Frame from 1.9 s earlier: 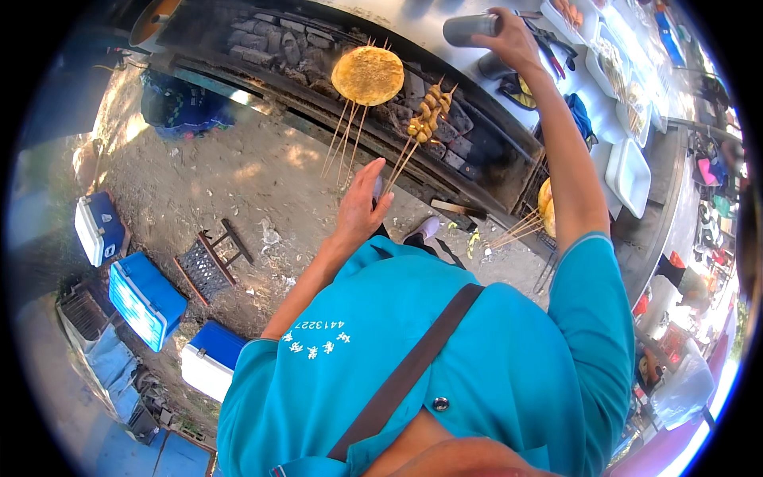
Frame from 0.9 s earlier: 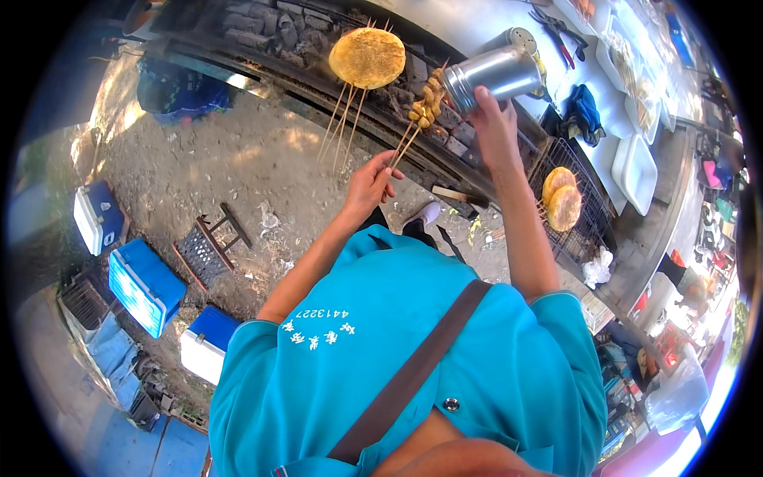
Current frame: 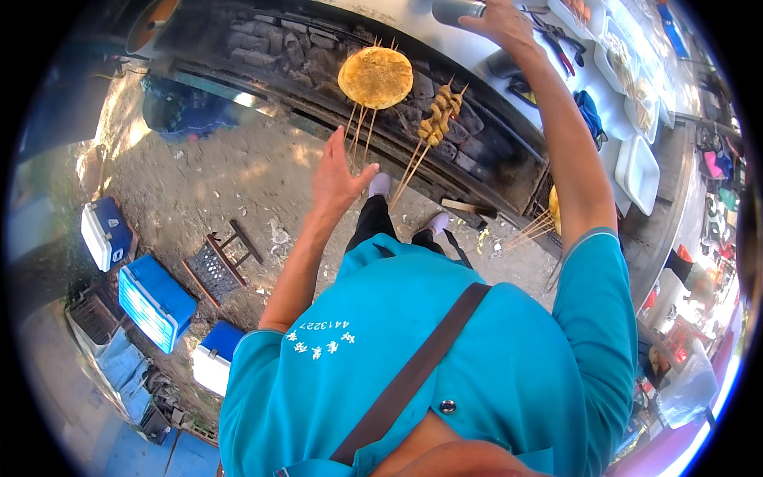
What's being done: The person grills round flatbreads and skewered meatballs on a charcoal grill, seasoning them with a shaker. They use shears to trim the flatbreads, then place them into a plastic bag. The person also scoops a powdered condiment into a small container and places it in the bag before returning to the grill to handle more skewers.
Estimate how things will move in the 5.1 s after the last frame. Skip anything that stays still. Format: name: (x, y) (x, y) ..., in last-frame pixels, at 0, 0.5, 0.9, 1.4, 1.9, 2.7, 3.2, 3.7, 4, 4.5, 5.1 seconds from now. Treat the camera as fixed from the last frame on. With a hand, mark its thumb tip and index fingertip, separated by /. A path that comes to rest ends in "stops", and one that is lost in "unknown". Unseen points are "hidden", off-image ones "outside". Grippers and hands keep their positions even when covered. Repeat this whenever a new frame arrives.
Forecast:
steel seasoning shaker: (457, 12) (469, 26) stops
pair of meatball skewers: (440, 114) (440, 114) (451, 125) (467, 141) (485, 162) hidden hidden hidden hidden hidden (192, 277)
skewered round flatbreads: (376, 78) (382, 76) (447, 102) (502, 96) (503, 114) (362, 60) (342, 113) (300, 234) (271, 257) (209, 281) (203, 278)
skewered browned round flatbreads: (556, 209) (556, 209) (567, 210) (592, 192) (532, 127) (394, 74) (382, 113) (340, 225) (310, 251) (231, 276) (221, 276)
red and black shears: (556, 43) (556, 43) (556, 43) (556, 43) (556, 43) (550, 41) (622, 131) (532, 315) (438, 255) (272, 249) (244, 254)
left hand: (369, 164)/(341, 129) (361, 153)/(369, 155) (406, 170)/(415, 156) (466, 193)/(473, 198) (501, 219)/(509, 207) (364, 154)/(383, 153) (360, 211)/(375, 210) (346, 299)/(350, 291) (319, 316)/(322, 308) (254, 326)/(258, 317) (242, 322)/(246, 316)
right hand: (462, 25)/outside (537, 171)/(528, 170) (517, 240)/(507, 233) (533, 251)/(527, 246) (496, 241)/(487, 232) (546, 59)/(548, 59) (601, 147)/(592, 146) (534, 328)/(507, 316) (437, 279)/(436, 246) (296, 269)/(290, 231) (267, 267)/(259, 237)

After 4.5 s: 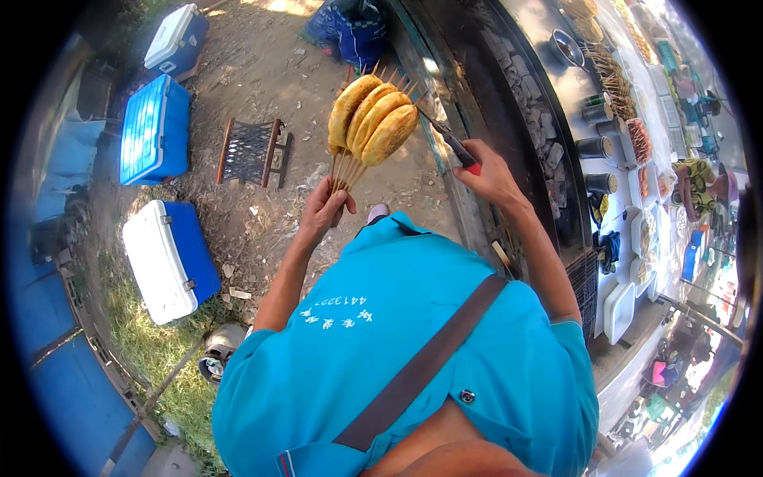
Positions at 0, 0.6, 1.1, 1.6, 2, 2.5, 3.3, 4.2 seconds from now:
pair of meatball skewers: hidden (318, 105) (327, 113) (327, 118) (330, 123) (336, 123) stops
skewered round flatbreads: (362, 114) (336, 114) (348, 120) (347, 126) (351, 130) (356, 131) stops
skewered browned round flatbreads: (386, 131) (350, 125) (360, 133) (360, 139) (363, 145) (368, 146) stops
red and black shears: (454, 144) (417, 129) (418, 130) (419, 138) (425, 135) (430, 140) (424, 137) (426, 122)
left hand: (343, 190)/(345, 189) (316, 182)/(317, 183) (321, 185)/(323, 185) (321, 190)/(323, 189) (322, 192)/(323, 193) stops
right hand: (458, 171)/(465, 148) (426, 153)/(434, 133) (426, 153)/(436, 136) (426, 164)/(436, 148) (427, 158)/(437, 141) (431, 162)/(440, 142) (426, 158)/(435, 144) (428, 140)/(436, 126)

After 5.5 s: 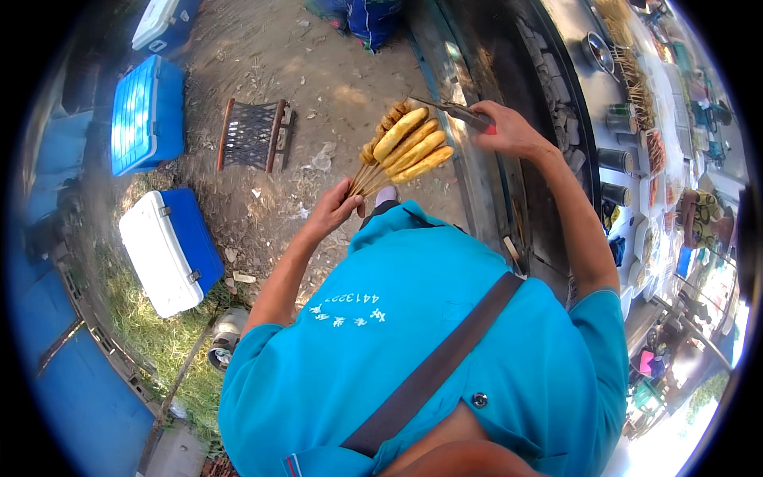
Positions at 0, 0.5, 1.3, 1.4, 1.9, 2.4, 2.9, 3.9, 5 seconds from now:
pair of meatball skewers: (384, 126) (420, 133) (581, 224) (591, 230) (624, 254) (651, 276) hidden hidden (623, 319)
skewered round flatbreads: (405, 138) (435, 149) (600, 218) (610, 224) (637, 266) (648, 286) (627, 295) (641, 308) (639, 324)
skewered browned round flatbreads: (420, 160) (446, 170) (603, 234) (613, 241) (630, 282) (640, 297) (618, 307) (631, 322) (629, 339)
red and black shears: (463, 114) (513, 162) (632, 219) stops
clear plastic bag: hidden hidden hidden hidden hidden hidden hidden (581, 476) (564, 326)
left hand: (361, 196)/(358, 197) (395, 203)/(391, 204) (561, 263)/(560, 257) (574, 267)/(573, 262) (592, 303)/(594, 295) (607, 300)/(605, 302) (590, 307)/(584, 309) (599, 324)/(594, 324) (585, 347)/(588, 340)
right hand: (479, 138)/(476, 114) (525, 190)/(535, 178) (555, 279)/(547, 274) (553, 280)/(548, 273) (572, 303)/(566, 299) (583, 455)/(583, 453) (588, 470)/(585, 468) outside (593, 310)/(593, 295)

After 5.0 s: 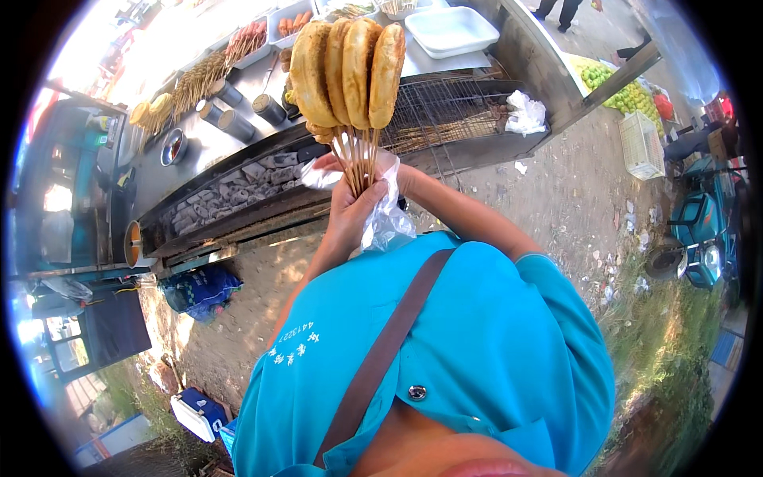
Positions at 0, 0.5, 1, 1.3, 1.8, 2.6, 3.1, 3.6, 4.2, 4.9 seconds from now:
pair of meatball skewers: (320, 129) hidden hidden hidden hidden (337, 94) hidden hidden (273, 120) hidden
skewered round flatbreads: (330, 75) (231, 88) (256, 83) (276, 87) (282, 95) (376, 85) (273, 83) (322, 81) (312, 109) (401, 137)
skewered browned round flatbreads: (373, 74) (274, 73) (297, 74) (312, 80) (315, 88) (410, 92) (308, 76) (360, 79) (343, 115) (422, 135)
clear plastic bag: (376, 209) (361, 187) (356, 176) (368, 178) (374, 192) (344, 169) (409, 163) (368, 192) (384, 168) (419, 129)
left hand: (382, 184)/(377, 176) (320, 167)/(317, 162) (330, 164)/(329, 160) (335, 169)/(333, 165) (339, 172)/(338, 169) (376, 176)/(377, 178) (330, 160)/(338, 160) (361, 168)/(366, 173) (298, 188)/(309, 183) (358, 195)/(362, 186)
right hand: (339, 172)/(327, 170) (410, 162)/(401, 178) (402, 177)/(395, 176) (416, 154)/(412, 163) (413, 161)/(403, 169) (381, 166)/(380, 181) (473, 171)/(477, 179) (378, 185)/(375, 163) (431, 139)/(430, 143) (383, 167)/(380, 161)

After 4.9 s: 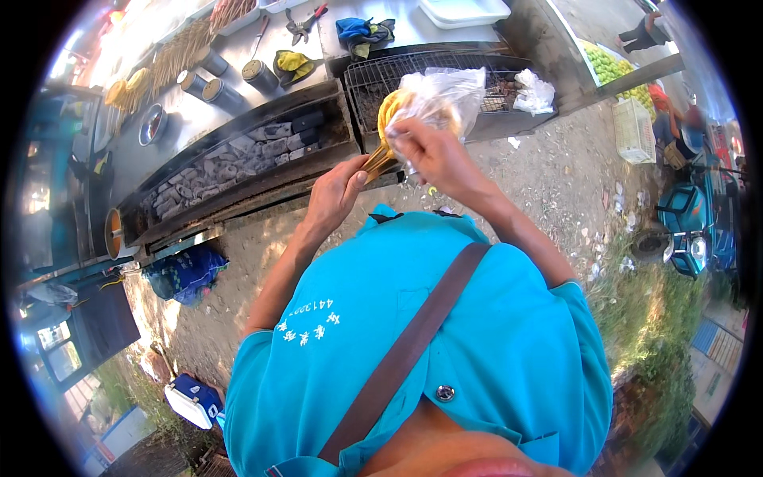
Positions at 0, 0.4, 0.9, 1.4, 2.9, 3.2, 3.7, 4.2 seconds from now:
skewered round flatbreads: (411, 111) (382, 94) (365, 107) (358, 93) (448, 61) outside (437, 25) (406, 45)
skewered browned round flatbreads: (435, 110) (406, 96) (391, 118) (378, 95) (474, 80) outside (472, 34) (440, 42)
clear plastic bag: (439, 104) (373, 102) (370, 113) (367, 106) (458, 79) outside (453, 41) (424, 54)
clear plastic bag: hidden hidden hidden hidden hidden (587, 55) (406, 136) (288, 223)
left hand: (365, 173)/(366, 163) (360, 168)/(360, 168) (347, 189)/(351, 183) (373, 159)/(375, 158) (417, 149)/(422, 150) (433, 100)/(445, 88) (447, 139)/(454, 128) (433, 153)/(441, 150)
right hand: (399, 144)/(393, 137) (403, 186)/(390, 173) (453, 110)/(446, 95) (382, 195)/(384, 188) unknown

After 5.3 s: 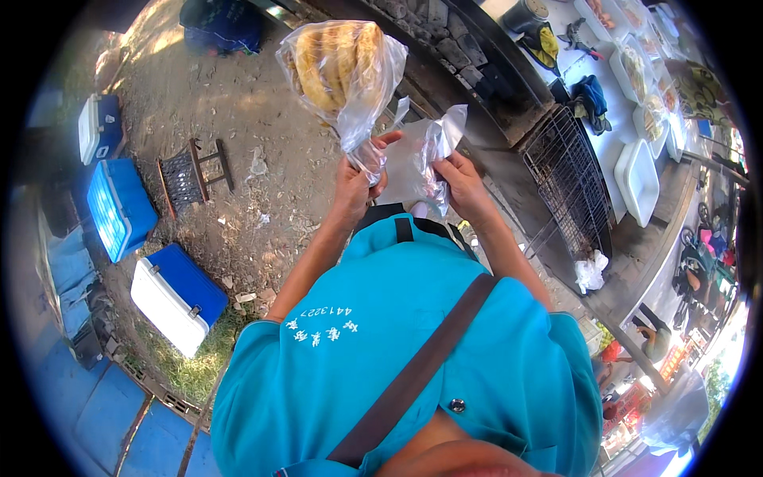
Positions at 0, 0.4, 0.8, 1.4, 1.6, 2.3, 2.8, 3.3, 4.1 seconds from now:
skewered round flatbreads: (330, 66) (427, 25) (447, 23) (461, 6) (483, 11) (523, 27) outside (572, 96) (546, 38)
skewered browned round flatbreads: (362, 66) (467, 36) (491, 41) (498, 30) (522, 39) (551, 54) (530, 24) (592, 134) (564, 68)
clear plastic bag: (345, 75) (441, 46) (460, 43) (472, 29) (492, 33) (526, 46) (505, 16) (572, 115) (542, 52)
clear plastic bag: (423, 155) (463, 194) (467, 186) (472, 180) (458, 175) (475, 164) (511, 166) (503, 180) (493, 166)
left hand: (379, 157)/(383, 148) (453, 158)/(453, 141) (460, 152)/(466, 139) (466, 148)/(468, 117) (469, 141)/(473, 114) (491, 125)/(495, 111) (479, 85)/(483, 86) (501, 159)/(500, 154) (488, 97)/(490, 95)
right hand: (435, 159)/(423, 156) (469, 201)/(457, 198) (462, 216)/(460, 204) (515, 169)/(525, 128) (494, 167)/(481, 134) (505, 160)/(491, 158) (540, 173)/(531, 176) (524, 162)/(502, 170) (526, 187)/(537, 169)

